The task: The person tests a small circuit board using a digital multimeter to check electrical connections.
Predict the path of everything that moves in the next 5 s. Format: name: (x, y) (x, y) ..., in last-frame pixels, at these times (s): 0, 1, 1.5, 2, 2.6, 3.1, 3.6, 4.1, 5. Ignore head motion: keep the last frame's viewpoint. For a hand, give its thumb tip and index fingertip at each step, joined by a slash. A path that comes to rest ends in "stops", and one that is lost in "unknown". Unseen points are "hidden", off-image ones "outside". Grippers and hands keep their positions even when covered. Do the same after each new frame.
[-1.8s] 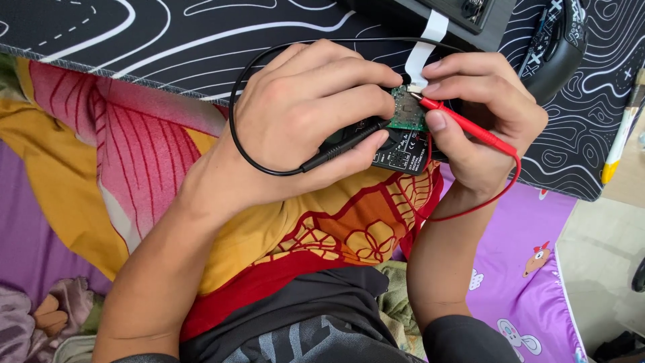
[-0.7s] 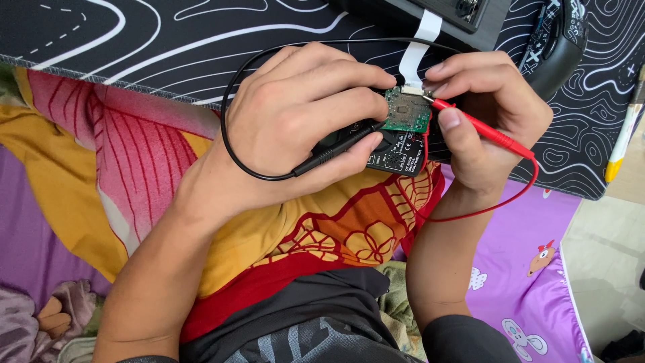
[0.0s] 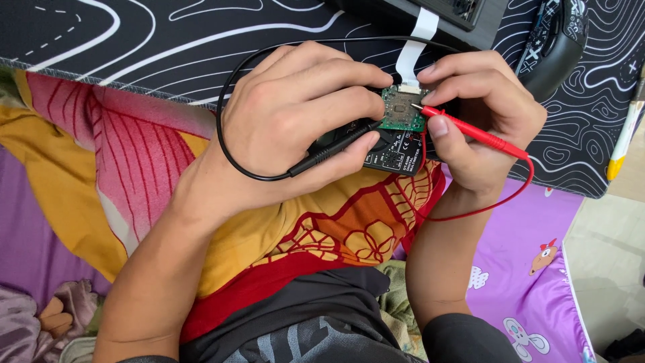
red multimeter probe: (474, 132) (490, 135) (474, 135) (485, 136) (488, 137) (483, 137) (473, 135) (479, 135) (486, 131)
right hand: (423, 116)/(432, 98) (448, 116)/(445, 101) (428, 117)/(434, 98) (442, 116)/(441, 98) (445, 115)/(445, 100) (440, 116)/(440, 101) (423, 116)/(434, 98) (430, 114)/(437, 99) (442, 109)/(449, 94)

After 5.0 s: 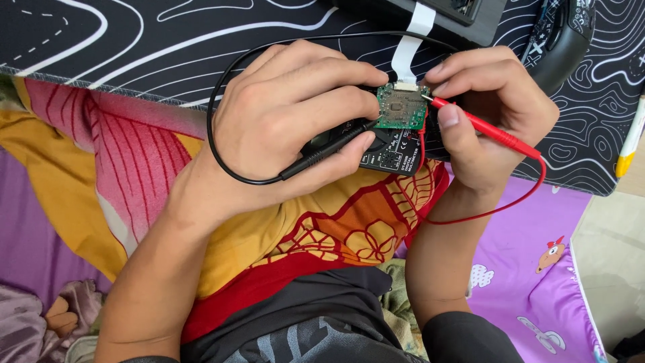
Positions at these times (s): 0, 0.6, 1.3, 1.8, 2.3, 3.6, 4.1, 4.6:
red multimeter probe: (486, 127) (486, 126) (494, 121) (495, 119) (491, 118) (456, 119) (465, 119) (463, 118)
right hand: (439, 105)/(446, 90) (440, 107)/(444, 91) (447, 104)/(443, 90) (450, 102)/(446, 88) (444, 102)/(444, 88) (403, 117)/(419, 89) (416, 110)/(430, 91) (410, 112)/(424, 88)

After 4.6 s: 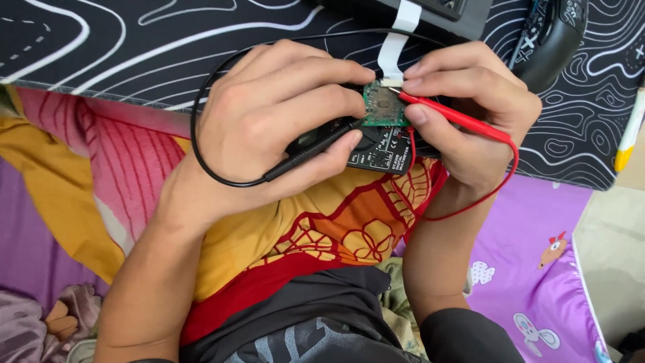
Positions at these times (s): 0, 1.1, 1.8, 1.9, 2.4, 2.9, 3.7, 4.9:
red multimeter probe: (455, 116) (458, 101) (443, 91) (442, 91) (417, 80) (439, 78) (434, 74) (458, 74)
small green circuit board: (386, 105) (385, 108) (379, 108) (378, 110) (367, 107) (368, 107) (369, 106) (375, 109)
white ribbon cable: (396, 38) (396, 38) (390, 42) (388, 44) (384, 45) (381, 46) hidden (398, 45)
left hand: (355, 134)/(354, 111) (353, 137)/(352, 113) (351, 133)/(349, 109) (348, 133)/(349, 109) (345, 130)/(340, 108) (346, 130)/(340, 108) (349, 132)/(348, 107) (350, 130)/(349, 108)
right hand: (403, 111)/(416, 86) (414, 95)/(431, 66) (401, 79)/(393, 59) (405, 79)/(396, 62) (404, 88)/(402, 66) (403, 81)/(393, 59) (406, 83)/(404, 56) (419, 76)/(408, 59)

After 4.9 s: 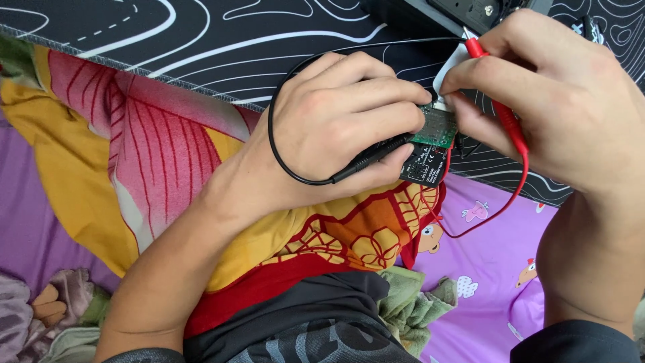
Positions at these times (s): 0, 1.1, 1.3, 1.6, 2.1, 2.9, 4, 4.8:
red multimeter probe: (500, 104) (483, 106) (484, 104) (494, 97) (502, 111) (488, 108) (513, 89) (523, 88)
small green circuit board: (433, 126) (430, 128) (430, 128) (434, 128) (443, 129) (443, 129) (445, 132) (443, 135)
white ribbon cable: (448, 71) (444, 73) (443, 72) (447, 73) (453, 71) (447, 75) (457, 82) (457, 83)
left hand: (404, 142)/(411, 122) (402, 143)/(416, 120) (403, 143)/(416, 120) (405, 142)/(416, 123) (412, 146)/(422, 122) (412, 148)/(425, 123) (408, 152)/(420, 128) (407, 153)/(421, 130)
right hand: (461, 101)/(455, 84) (453, 109)/(454, 86) (451, 104)/(451, 79) (460, 97)/(459, 74) (459, 106)/(453, 88) (457, 104)/(458, 84) (478, 76)/(479, 57) (483, 70)/(491, 51)

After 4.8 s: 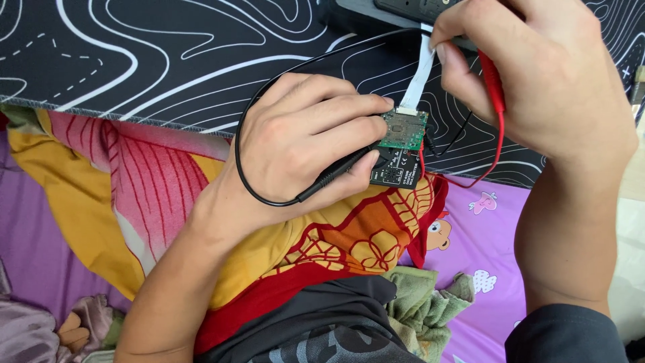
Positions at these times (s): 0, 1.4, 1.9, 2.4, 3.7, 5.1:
red multimeter probe: (488, 67) hidden hidden (491, 16) (469, 123) (477, 139)
black multimeter probe: (335, 172) (332, 180) (333, 181) (335, 183) stops
small green circuit board: (402, 129) (409, 136) (413, 138) (417, 138) (418, 145) (422, 143)
white ribbon cable: (421, 71) hidden hidden (408, 78) (421, 79) (421, 79)
left hand: (370, 152)/(379, 128) (376, 162)/(380, 138) (379, 165)/(384, 140) (381, 167)/(386, 140) (380, 171)/(386, 148) (384, 170)/(390, 146)

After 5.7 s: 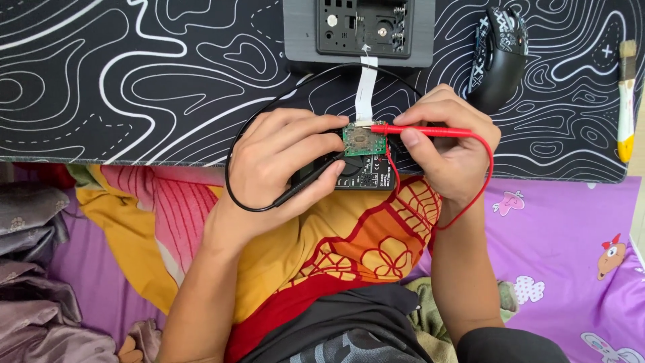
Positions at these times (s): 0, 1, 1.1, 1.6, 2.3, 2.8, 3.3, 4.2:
red multimeter probe: (422, 130) (418, 130) (419, 131) (414, 136) (411, 156) (412, 174) (405, 181) (395, 186)
small green circuit board: (365, 139) (366, 139) (366, 138) (366, 138) (367, 140) (374, 153) (372, 152) (369, 145)
left hand: (339, 166)/(338, 143) (339, 165)/(337, 147) (340, 166)/(338, 146) (338, 166)/(337, 146) (341, 165)/(340, 145) (347, 170)/(353, 160) (347, 169)/(351, 158) (348, 166)/(346, 161)
right hand: (402, 135)/(404, 120) (399, 134)/(397, 123) (402, 134)/(399, 127) (397, 137)/(397, 132) (394, 155)/(391, 143) (395, 168)/(386, 157) (393, 172)/(383, 161) (378, 177)/(370, 153)

